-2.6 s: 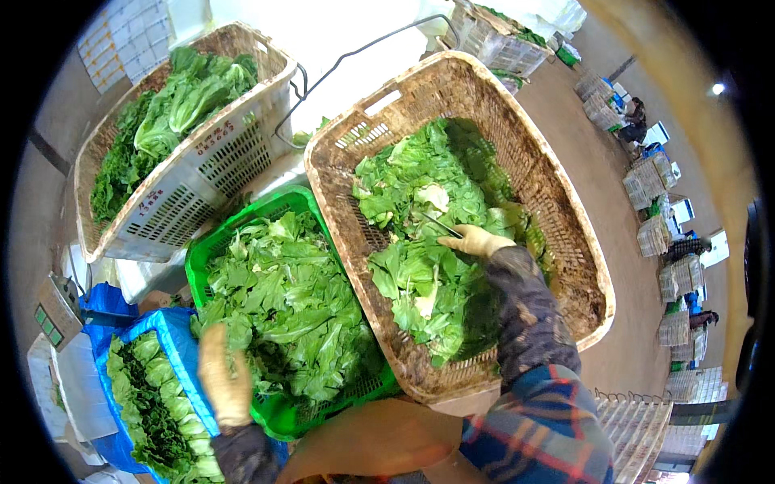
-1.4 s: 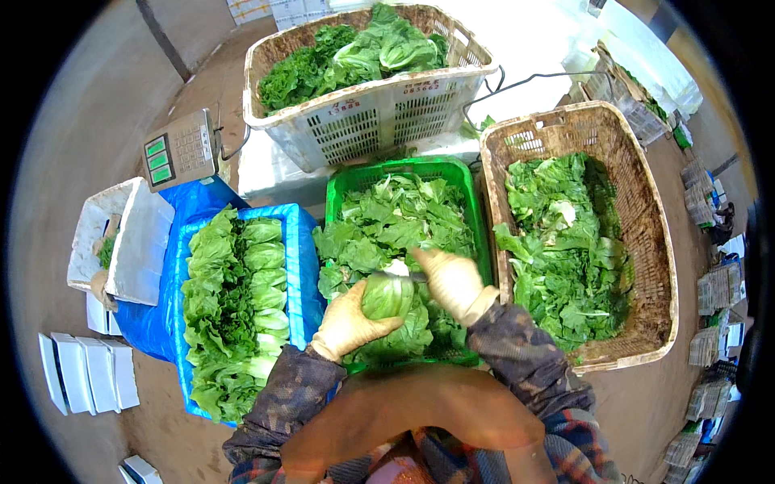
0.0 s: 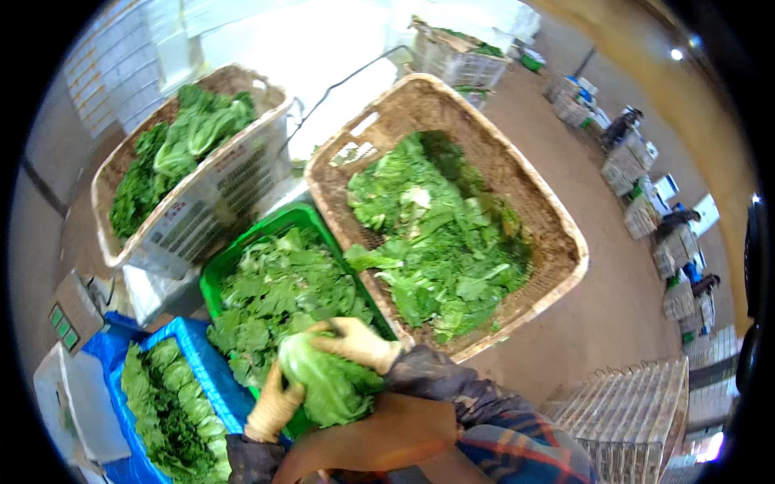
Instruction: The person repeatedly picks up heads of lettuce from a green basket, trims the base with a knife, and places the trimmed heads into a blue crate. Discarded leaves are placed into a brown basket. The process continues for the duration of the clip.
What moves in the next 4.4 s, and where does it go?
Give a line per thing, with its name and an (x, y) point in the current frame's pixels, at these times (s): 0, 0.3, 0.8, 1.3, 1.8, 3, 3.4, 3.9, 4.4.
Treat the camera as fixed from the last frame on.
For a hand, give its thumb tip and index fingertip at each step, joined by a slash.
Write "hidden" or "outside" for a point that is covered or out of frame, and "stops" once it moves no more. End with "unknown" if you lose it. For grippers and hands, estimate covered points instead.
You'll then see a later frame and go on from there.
small knife: (325, 333) (243, 317) (251, 325) (258, 332) (148, 442) (420, 241) (456, 172) (328, 324) (325, 314)
head of green lettuce: (327, 379) (283, 354) (259, 351) (284, 341) (194, 473) hidden hidden hidden hidden
head of green lettuce: hidden hidden hidden hidden hidden (424, 258) (427, 188) (280, 358) (280, 386)
left hand: (296, 375)/(275, 347) (278, 369)/(251, 327) (235, 351)/(229, 323) (248, 393)/(194, 373) (187, 483)/outside (282, 364)/(274, 344) (324, 335)/(300, 303) (281, 364)/(248, 342) (299, 401)/(251, 367)
right hand: (310, 345)/(305, 336) (279, 329)/(275, 310) (295, 309)/(291, 276) (257, 374)/(247, 353) (162, 438)/(145, 429) (439, 252)/(432, 240) (453, 204)/(452, 183) (336, 332)/(316, 315) (325, 325)/(320, 309)

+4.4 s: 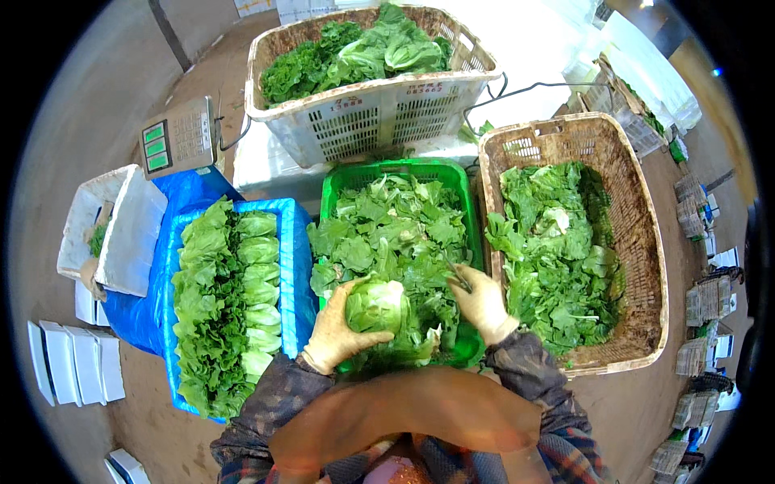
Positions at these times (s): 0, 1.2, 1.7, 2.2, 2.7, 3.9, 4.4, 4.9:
small knife: (457, 275) (469, 250) (505, 199) (410, 207) (315, 232) (220, 391) (525, 245) (564, 210)
head of green lettuce: (381, 315) (422, 290) (451, 232) (392, 273) (305, 278) hidden hidden hidden
head of green lettuce: hidden hidden hidden hidden hidden hidden (515, 267) (526, 198)
left hand: (391, 338)/(363, 281) (408, 281)/(418, 249) (436, 249)/(446, 187) (354, 284)/(343, 248) (354, 304)/(284, 288) (209, 403)/(202, 407) (275, 290)/(262, 268) (430, 282)/(409, 234)
right hand: (451, 284)/(453, 268) (455, 288)/(447, 262) (485, 254)/(469, 179) (401, 227)/(402, 233) (309, 276)/(311, 256) (253, 369)/(227, 357) (531, 261)/(519, 237) (550, 233)/(553, 213)

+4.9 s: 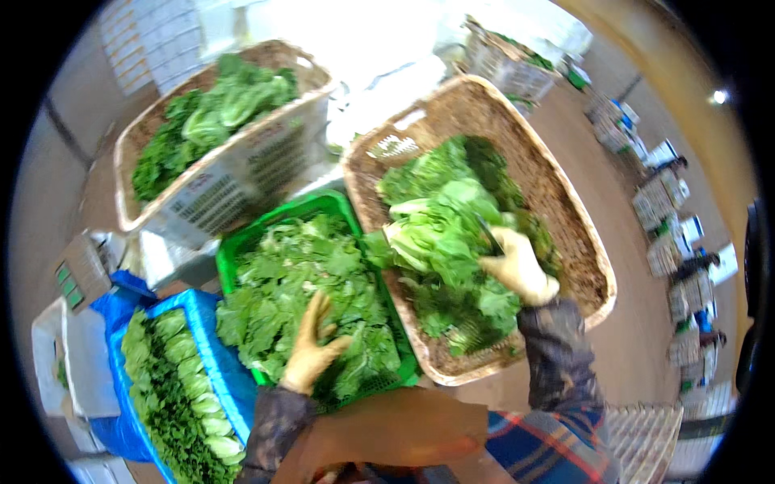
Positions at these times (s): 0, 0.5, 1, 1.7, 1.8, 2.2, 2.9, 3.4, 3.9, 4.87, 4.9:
small knife: (488, 235) (324, 329) (339, 298) (353, 287) (355, 286) (363, 279) (302, 300) (168, 468) (192, 451) hidden hidden
head of green lettuce: (442, 231) (274, 345) (277, 360) (256, 360) (250, 346) (326, 332) (279, 352) outside (215, 458) hidden hidden
left hand: (348, 340)/(321, 292) (292, 357)/(246, 328) (302, 372)/(241, 333) (213, 358)/(227, 330) (207, 348)/(215, 320) (255, 335)/(262, 316) (313, 381)/(245, 351) outside (231, 454)/(214, 463) (210, 387)/(187, 376) (243, 375)/(218, 360)
right hand: (474, 263)/(475, 241) (343, 332)/(323, 314) (335, 320)/(331, 302) (304, 258)/(310, 219) (306, 286)/(306, 234) (349, 311)/(331, 307) (285, 343)/(278, 325) (182, 466)/(161, 450) (202, 446)/(186, 437) (475, 279)/(477, 263) (482, 282)/(485, 265)

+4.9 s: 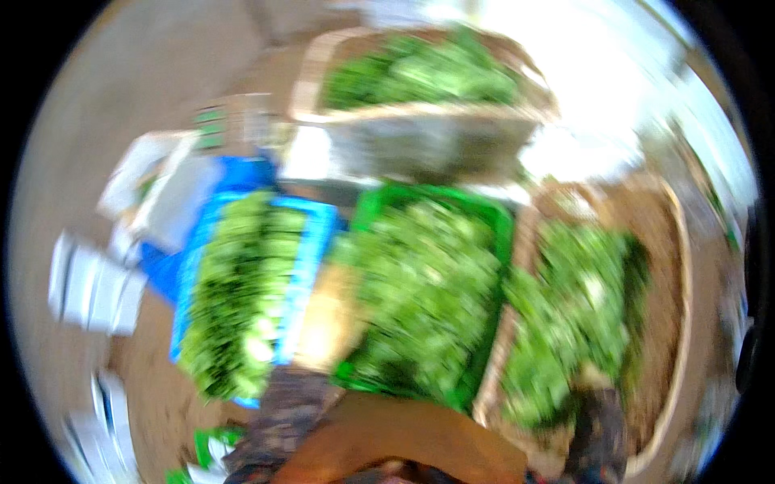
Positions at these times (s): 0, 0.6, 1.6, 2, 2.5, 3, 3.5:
small knife: hidden hidden (427, 323) (482, 314) (479, 315) (486, 331) (438, 354)
head of green lettuce: (557, 369) hidden (395, 332) (402, 338) (413, 291) (416, 342) (388, 363)
left hand: (360, 308)/(349, 279) (395, 358)/(396, 330) (389, 340)/(384, 293) (382, 350)/(392, 298) (393, 323)/(386, 247) (385, 317)/(400, 298) (370, 282)/(360, 230)
right hand: (572, 390)/(585, 378) (596, 419)/(608, 410) (456, 338)/(449, 310) (478, 329)/(480, 316) (470, 308)/(481, 292) (438, 350)/(458, 323) (402, 373)/(416, 350)

